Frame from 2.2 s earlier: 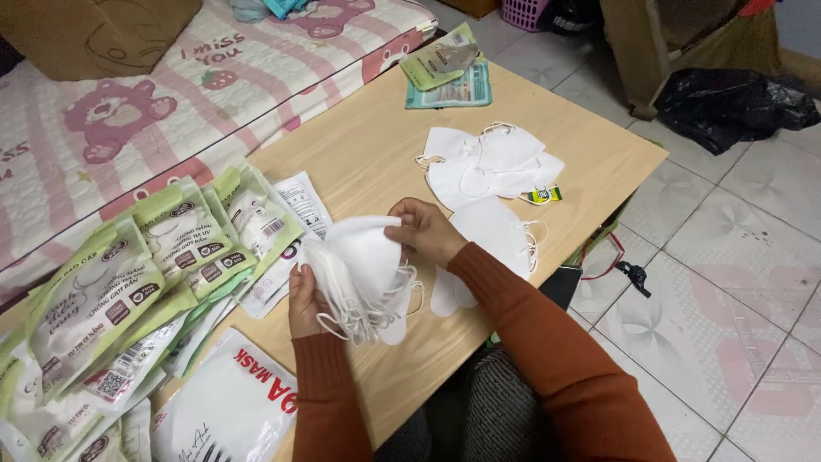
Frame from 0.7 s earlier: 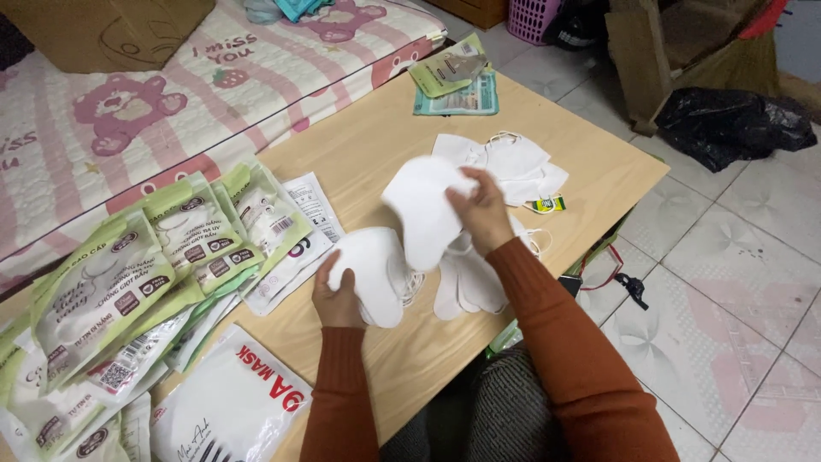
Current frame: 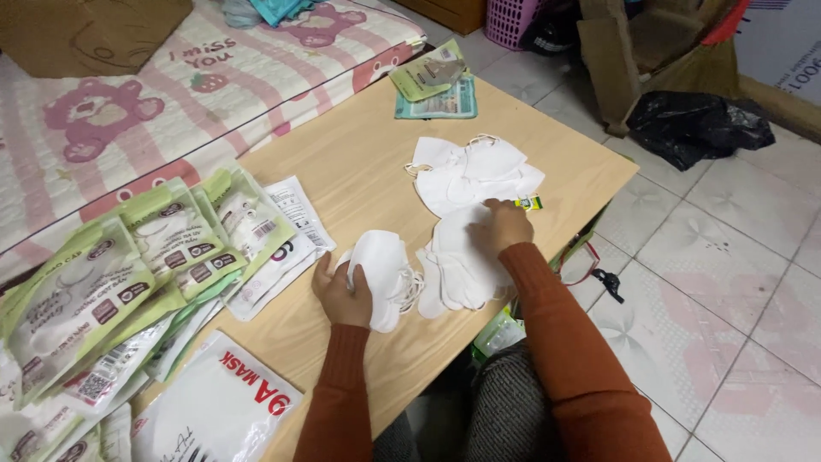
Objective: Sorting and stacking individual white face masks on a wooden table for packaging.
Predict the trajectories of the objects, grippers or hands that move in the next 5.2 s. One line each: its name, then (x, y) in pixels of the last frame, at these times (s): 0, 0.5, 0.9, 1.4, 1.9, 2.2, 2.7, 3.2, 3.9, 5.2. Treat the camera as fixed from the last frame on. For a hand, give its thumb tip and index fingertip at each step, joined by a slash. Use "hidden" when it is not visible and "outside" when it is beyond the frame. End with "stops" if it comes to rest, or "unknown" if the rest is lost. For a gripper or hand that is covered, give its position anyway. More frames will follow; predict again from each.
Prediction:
stack of white face masks: (380, 278) (375, 281) (370, 295) (381, 287) (382, 293) (387, 286) (387, 287) (390, 290) (386, 297) (391, 290)
white face mask: (467, 246) (468, 238) (398, 262) (385, 281) hidden hidden hidden hidden hidden hidden
white face mask: hidden hidden (475, 242) (466, 248) (413, 240) (390, 277) (391, 280) (394, 284) hidden hidden
white face mask: hidden hidden hidden hidden hidden (470, 252) (469, 251) (471, 234) (384, 267) hidden
white face mask: hidden hidden hidden hidden hidden hidden hidden hidden (471, 251) (402, 277)
left hand: (355, 266)/(351, 263) (353, 276)/(313, 252) (362, 261)/(365, 255) (355, 271)/(350, 254) (345, 256)/(366, 254) (358, 270)/(355, 256) (364, 271)/(363, 255) (364, 270)/(366, 258) (355, 267)/(360, 269) (367, 272)/(367, 260)
right hand: (476, 228)/(485, 205) (490, 218)/(492, 213) (416, 243)/(423, 240) (476, 240)/(489, 222) (435, 227)/(442, 226) (438, 234)/(437, 223) (474, 248)/(484, 232) (484, 218)/(493, 218) (408, 294)/(419, 238) (395, 248)/(400, 226)

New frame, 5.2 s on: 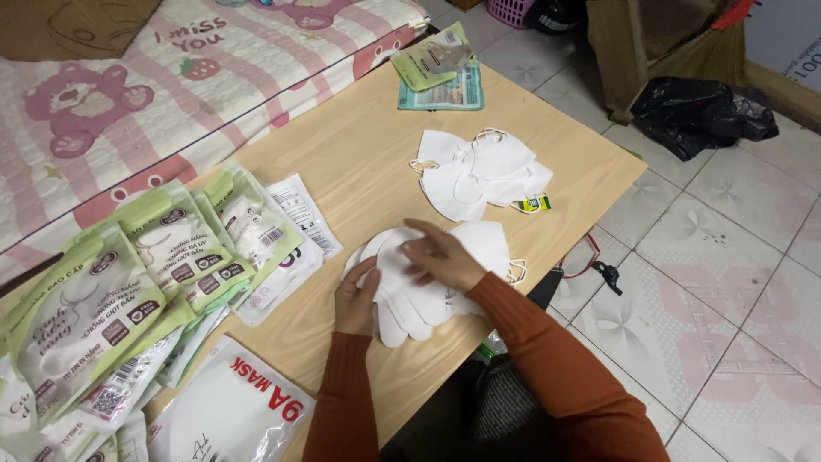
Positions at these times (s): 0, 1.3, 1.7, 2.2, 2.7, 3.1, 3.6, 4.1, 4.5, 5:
white face mask: (481, 250) (411, 281) (410, 281) (410, 280) hidden hidden hidden hidden hidden hidden
white face mask: hidden hidden (469, 263) (468, 266) (453, 245) (410, 283) (413, 284) hidden hidden hidden
white face mask: hidden hidden hidden hidden hidden (470, 266) (471, 266) (488, 223) (419, 266) (429, 245)
left hand: (374, 270)/(373, 257) (375, 271)/(375, 266) (372, 272)/(366, 261) (374, 275)/(376, 262) (369, 262)/(378, 260) (372, 269)/(374, 267) (371, 268)/(373, 271) (359, 269)/(354, 254) (371, 271)/(380, 265) (361, 267)/(356, 250)
right hand: (404, 249)/(407, 223) (433, 247)/(432, 235) (484, 242)/(491, 225) (483, 246)/(485, 232) (476, 211)/(478, 205) (474, 250)/(485, 226) (479, 252)/(490, 231) (515, 196)/(521, 189) (433, 239)/(434, 227) (464, 206)/(457, 207)

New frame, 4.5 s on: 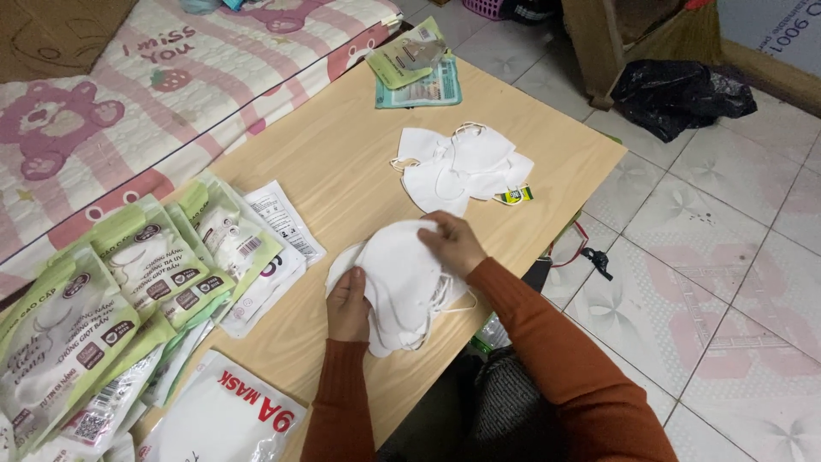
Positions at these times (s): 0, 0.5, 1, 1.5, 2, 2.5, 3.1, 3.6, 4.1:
stack of white face masks: (389, 298) (387, 299) (389, 291) (387, 292) (388, 297) (363, 286) (429, 247) stops
bunch of white face masks: hidden hidden hidden hidden hidden (291, 310) (353, 295) (369, 299) (367, 297)
white face mask: (404, 267) (413, 245) (395, 281) (393, 282) hidden hidden hidden hidden hidden
white face mask: hidden hidden (450, 267) (453, 217) (393, 286) hidden hidden hidden hidden
left hand: (356, 276)/(366, 269) (345, 272)/(339, 256) (352, 277)/(353, 263) (351, 275)/(353, 263) (361, 271)/(362, 265) (265, 299)/(267, 281) (329, 282)/(315, 272) (337, 280)/(338, 269) (336, 280)/(337, 269)
right hand: (417, 238)/(417, 226) (446, 203)/(439, 205) (454, 256)/(467, 236) (474, 207)/(479, 197) (400, 257)/(400, 236) (346, 348)/(326, 308) (426, 245)/(425, 221) (442, 251)/(441, 246) (431, 261)/(430, 243)

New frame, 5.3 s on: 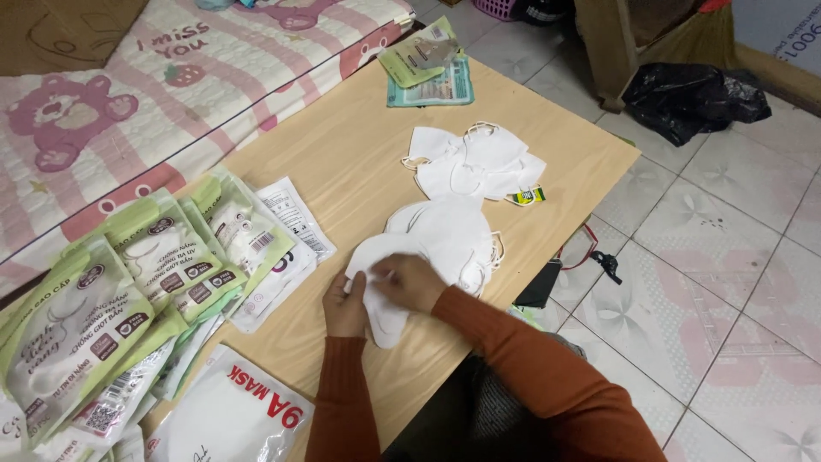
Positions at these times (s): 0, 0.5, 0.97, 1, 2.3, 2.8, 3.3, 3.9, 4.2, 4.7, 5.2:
white face mask: hidden (445, 241) (385, 277) (381, 279) hidden hidden hidden hidden hidden hidden hidden
white face mask: hidden hidden hidden hidden (437, 245) (379, 282) hidden hidden hidden hidden hidden
white face mask: hidden hidden hidden hidden hidden hidden (441, 243) (380, 280) hidden hidden hidden
white face mask: hidden hidden hidden hidden hidden hidden hidden hidden (446, 241) (383, 271) (376, 279)
left hand: (361, 272)/(361, 267) (345, 277)/(342, 263) (345, 268)/(347, 263) (345, 266)/(348, 263) (346, 273)/(345, 267) (354, 269)/(345, 269) (346, 274)/(346, 266) (346, 275)/(343, 268) (345, 278)/(339, 263) (344, 265)/(348, 264) (347, 277)/(328, 259)
right hand: (378, 286)/(373, 271) (432, 261)/(436, 237) (413, 257)/(408, 244) (410, 257)/(405, 244) (422, 246)/(423, 241) (416, 257)/(414, 242) (434, 242)/(432, 236) (426, 263)/(425, 242) (452, 254)/(449, 236) (384, 270)/(378, 257) (441, 259)/(441, 237)

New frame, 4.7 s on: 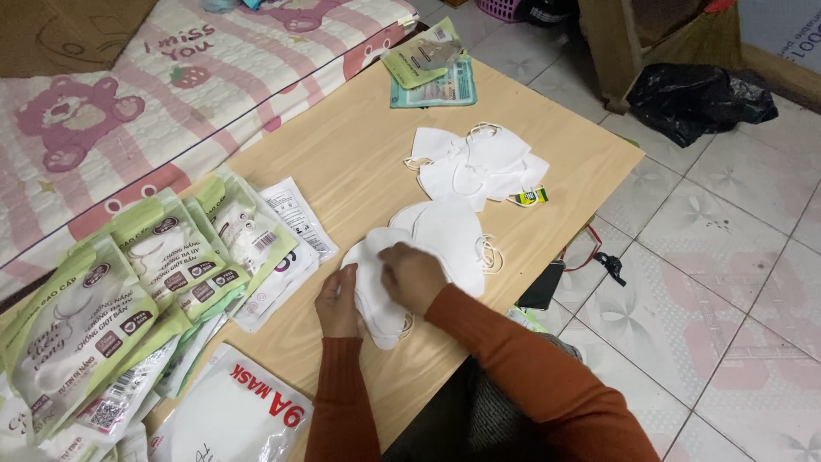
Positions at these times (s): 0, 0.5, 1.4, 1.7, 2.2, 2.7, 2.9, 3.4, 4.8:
white face mask: hidden (446, 243) (425, 244) (382, 282) (379, 285) hidden hidden hidden hidden
white face mask: hidden hidden hidden (449, 247) (448, 246) (447, 243) (449, 247) (384, 283) hidden
left hand: (347, 266)/(351, 265) (349, 277)/(331, 260) (350, 271)/(350, 267) (357, 267)/(358, 270) (349, 279)/(341, 263) (347, 269)/(347, 267) (347, 270)/(347, 268) (346, 264)/(350, 265) (347, 275)/(347, 271)
right hand: (386, 271)/(380, 258) (443, 260)/(443, 239) (430, 239)/(430, 235) (364, 293)/(364, 284) (439, 255)/(439, 243) (433, 250)/(432, 234) (441, 256)/(441, 238) (367, 289)/(360, 276) (418, 262)/(425, 238)

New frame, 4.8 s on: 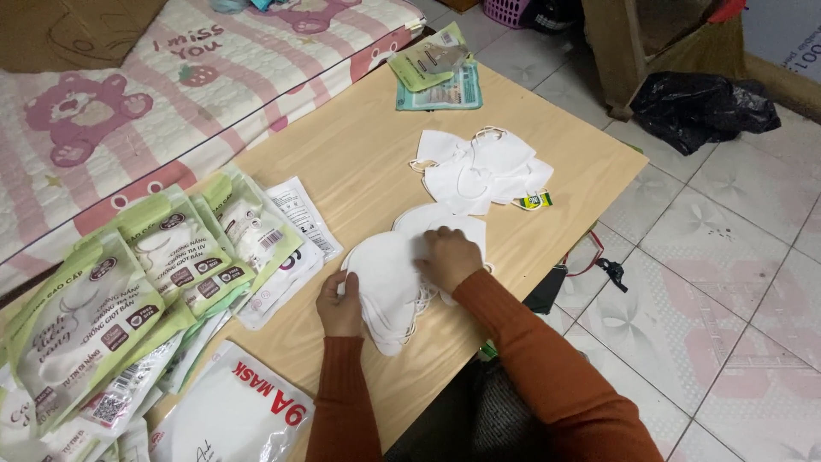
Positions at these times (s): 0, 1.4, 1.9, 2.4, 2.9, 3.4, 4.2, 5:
stack of white face masks: (443, 248) (431, 244) (460, 241) stops
white face mask: hidden hidden (460, 238) (429, 233) (388, 280) (388, 279) hidden hidden
white face mask: hidden hidden hidden hidden (458, 238) (457, 237) (395, 275) (388, 282)
right hand: (421, 263)/(429, 240) (428, 248)/(451, 219) (476, 238)/(484, 213) (452, 212)/(456, 208) (466, 227)/(473, 207) (478, 217)/(478, 213) (414, 250)/(413, 247) (472, 232)/(481, 216)

